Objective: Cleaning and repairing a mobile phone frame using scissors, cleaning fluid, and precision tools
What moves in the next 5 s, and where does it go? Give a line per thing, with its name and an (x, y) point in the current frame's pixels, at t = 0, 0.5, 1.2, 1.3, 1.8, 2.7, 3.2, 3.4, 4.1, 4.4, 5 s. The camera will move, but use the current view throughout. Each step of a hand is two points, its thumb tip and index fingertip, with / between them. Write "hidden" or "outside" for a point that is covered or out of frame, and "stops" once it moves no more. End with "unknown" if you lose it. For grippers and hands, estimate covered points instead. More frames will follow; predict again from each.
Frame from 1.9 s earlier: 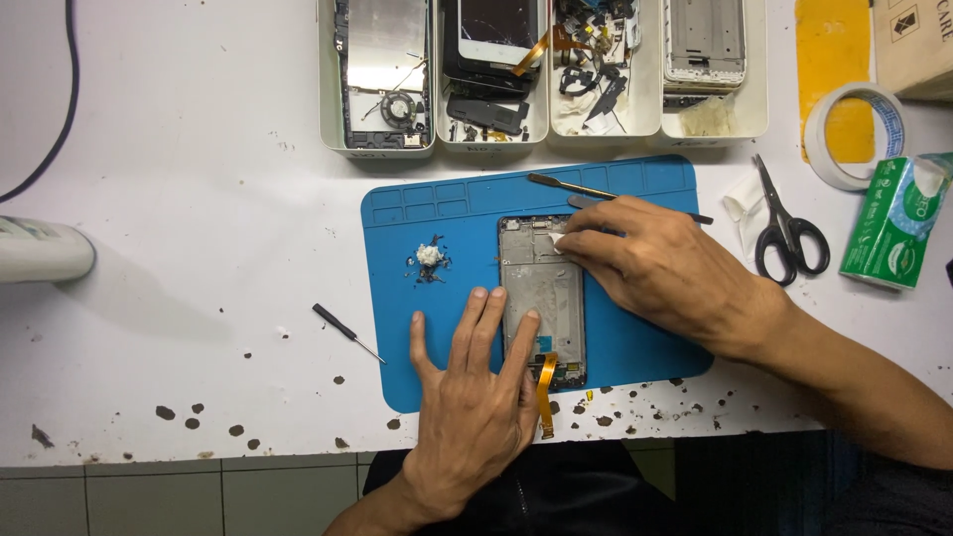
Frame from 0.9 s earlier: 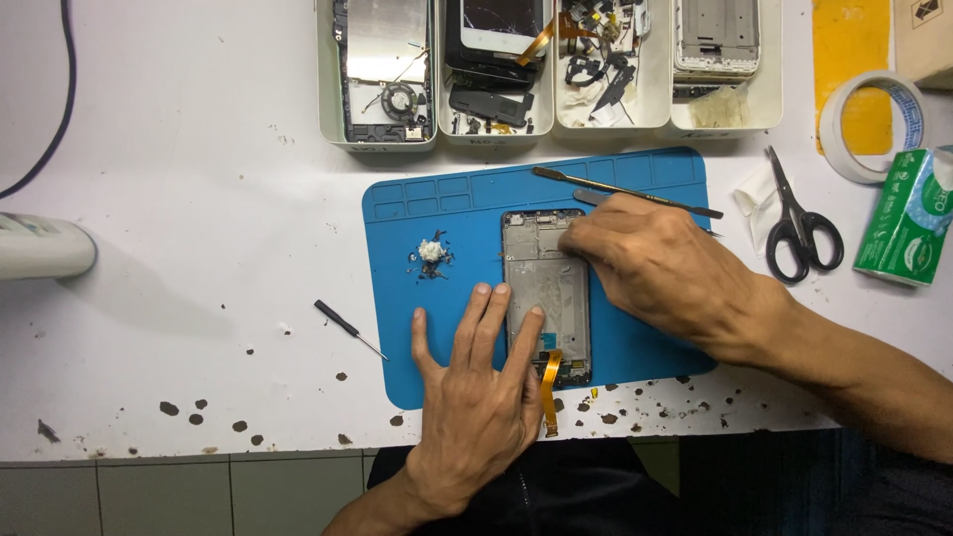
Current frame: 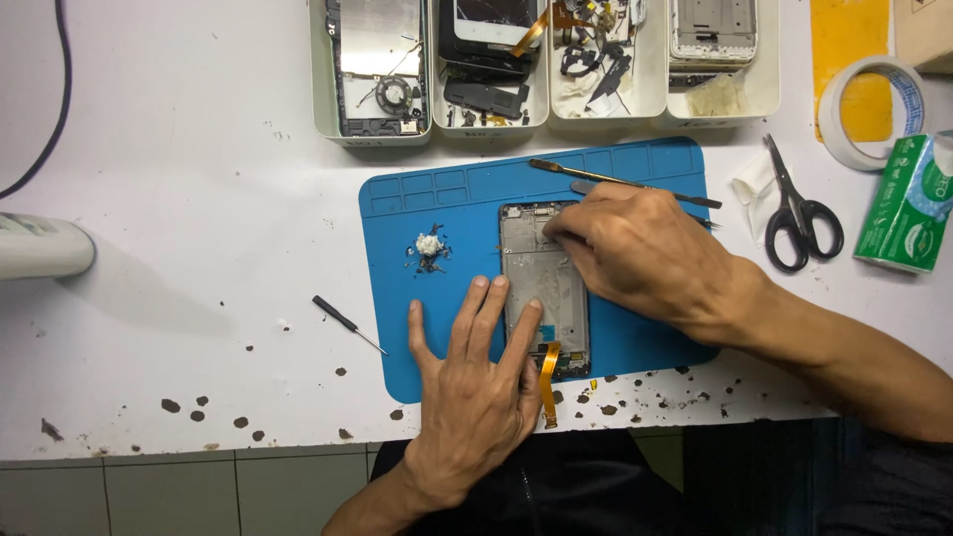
crumpled white tissue wad: (547, 238) (540, 235) (551, 237) (553, 237) (561, 239) (535, 244) (534, 255) (533, 230) (533, 231) (535, 235) (561, 242)

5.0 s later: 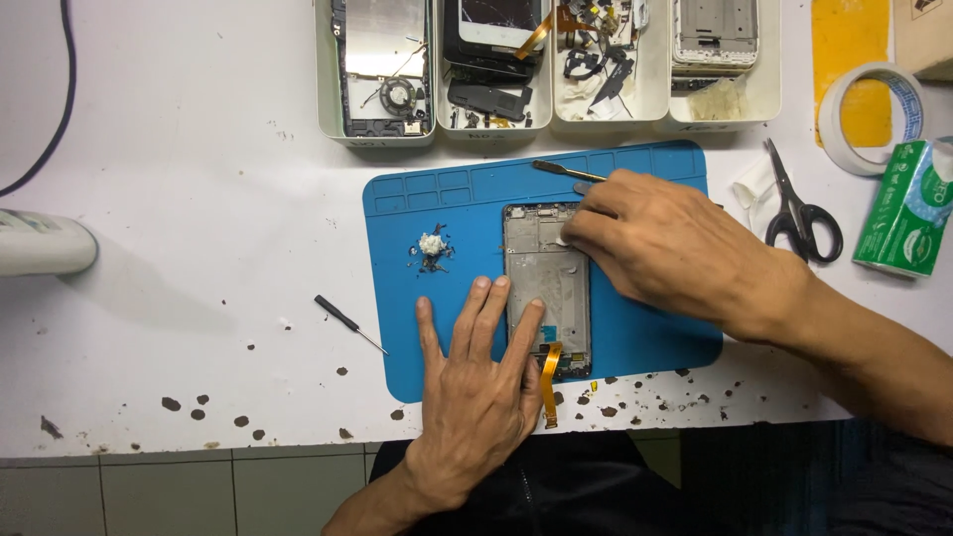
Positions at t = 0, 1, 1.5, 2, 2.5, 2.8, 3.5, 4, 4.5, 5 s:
crumpled white tissue wad: (563, 240) (576, 233) (549, 229) (548, 234) (548, 238) (545, 223) (546, 223) (543, 226) hidden hidden
right hand: (573, 244)/(564, 223) (596, 221)/(586, 212) (572, 223)/(561, 218) (577, 221)/(565, 215) (551, 230)/(558, 222) (551, 231)/(557, 216) (566, 230)/(554, 219) (565, 231)/(555, 215) (576, 234)/(566, 208) (590, 231)/(581, 205)

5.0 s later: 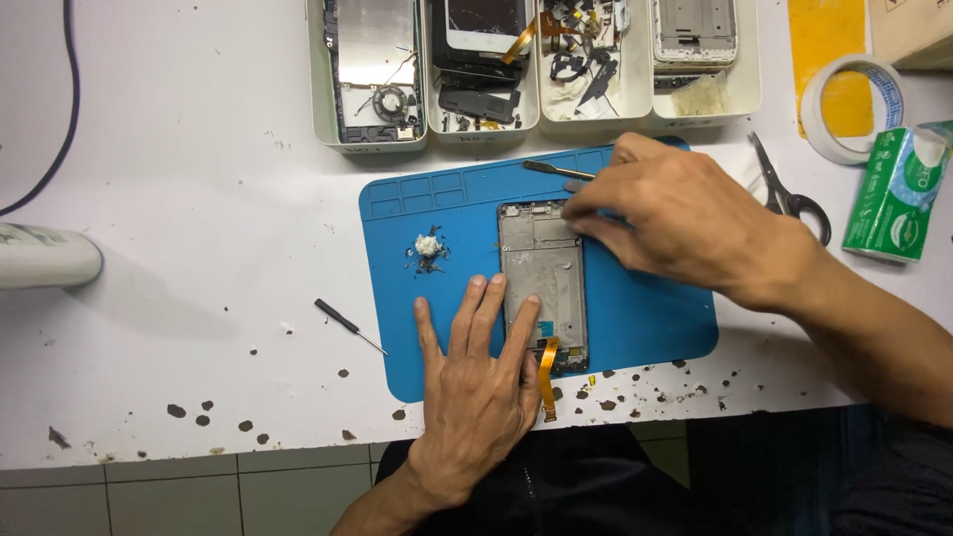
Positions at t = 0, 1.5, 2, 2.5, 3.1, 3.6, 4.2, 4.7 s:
right hand: (580, 228)/(571, 203) (593, 201)/(561, 195) (559, 217)/(545, 194) (555, 224)/(546, 210) (560, 215)/(552, 216) (581, 218)/(582, 232) (579, 226)/(571, 222) (565, 246)/(562, 238)

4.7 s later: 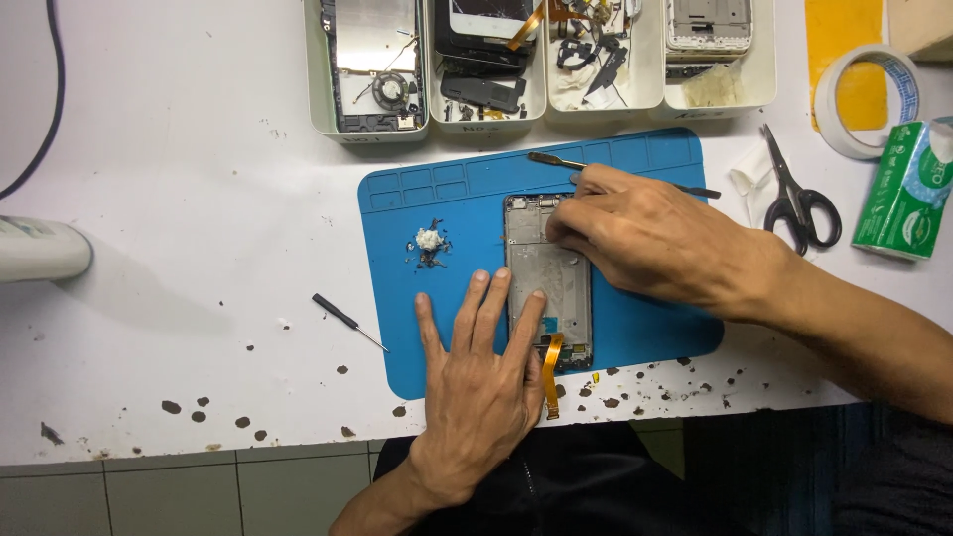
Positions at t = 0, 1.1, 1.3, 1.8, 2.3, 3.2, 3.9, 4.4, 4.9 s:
crumpled white tissue wad: hidden hidden hidden hidden hidden (522, 214) (666, 160) (699, 153) (677, 142)
left hand: (530, 356)/(541, 293) (532, 351)/(541, 292) (531, 351)/(540, 293) (530, 351)/(540, 293) (532, 351)/(540, 292) (533, 352)/(540, 294) (532, 353)/(541, 300) (460, 362)/(464, 333) (362, 275)/(362, 252)
right hand: (572, 240)/(569, 232) (569, 237)/(544, 220) (584, 223)/(580, 224) (577, 232)/(566, 233) (582, 250)/(576, 248) (531, 219)/(528, 205) (668, 155)/(661, 144) (722, 146)/(712, 122) (694, 163)/(684, 135)

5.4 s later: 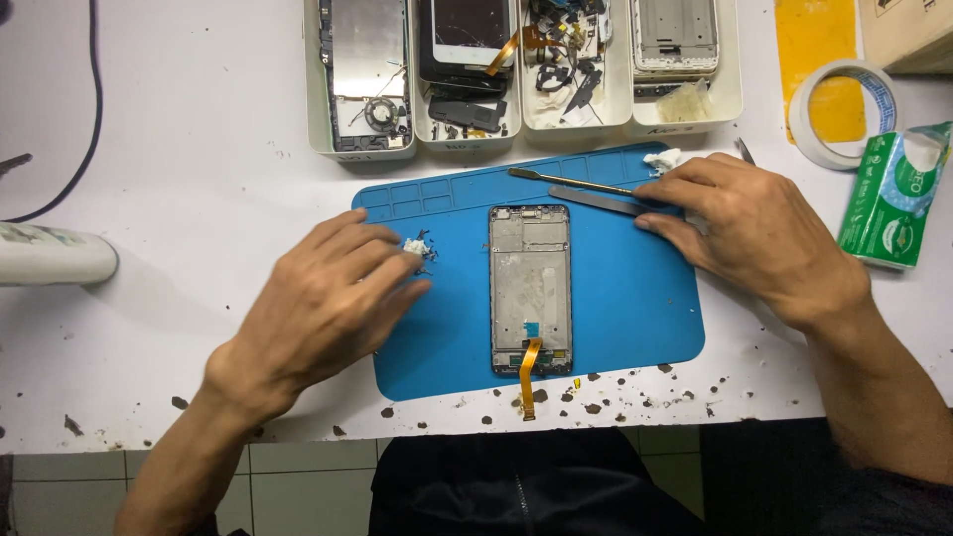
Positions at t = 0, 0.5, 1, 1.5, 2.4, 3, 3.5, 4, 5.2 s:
metal spudger pry tool: (599, 188) (598, 186) (597, 184) (598, 185) (600, 187) (600, 181) (644, 270) (614, 317) (590, 332)
black tweezers: (614, 204) (615, 204) (610, 200) (605, 204) (621, 239) (579, 236) stops
left hand: (429, 289)/(413, 274) (493, 268)/(487, 249) (490, 275)/(491, 264) (488, 277)/(490, 267) (444, 238)/(421, 238) (502, 283)/(503, 221) (483, 293)/(483, 265) (496, 305)/(506, 262) (497, 309)/(521, 262)
right hand: (642, 229)/(641, 190) (637, 215)/(629, 182) (632, 216)/(624, 179) (633, 238)/(625, 202) (658, 259)/(640, 230) (656, 207)/(639, 177) (579, 280)/(572, 264) (548, 289)/(540, 277) (547, 301)/(529, 286)

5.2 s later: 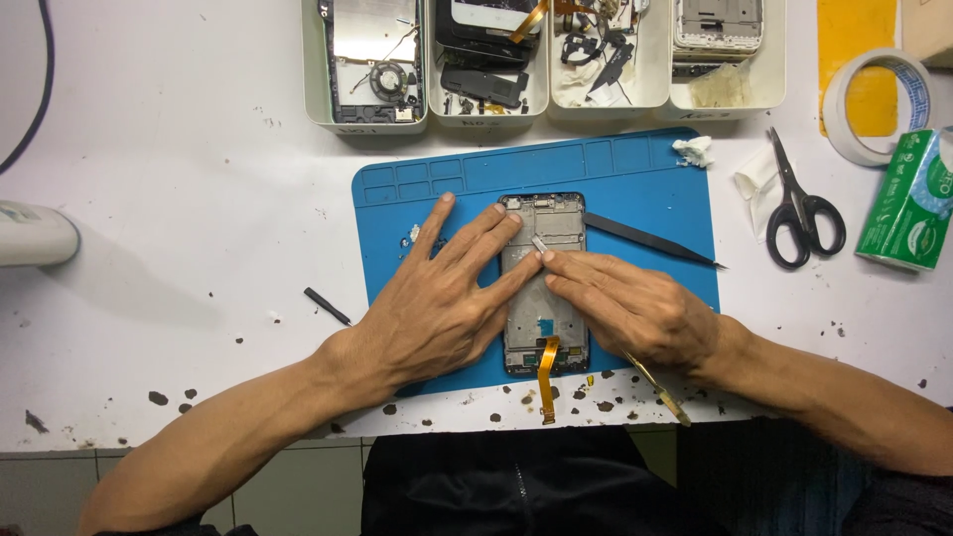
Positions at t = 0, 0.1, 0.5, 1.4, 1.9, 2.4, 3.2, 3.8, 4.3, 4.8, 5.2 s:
metal spudger pry tool: (612, 331) (613, 328) (620, 330) (621, 326) (622, 328) (618, 325) (624, 325) (631, 320) (630, 317) (639, 322) (639, 319)

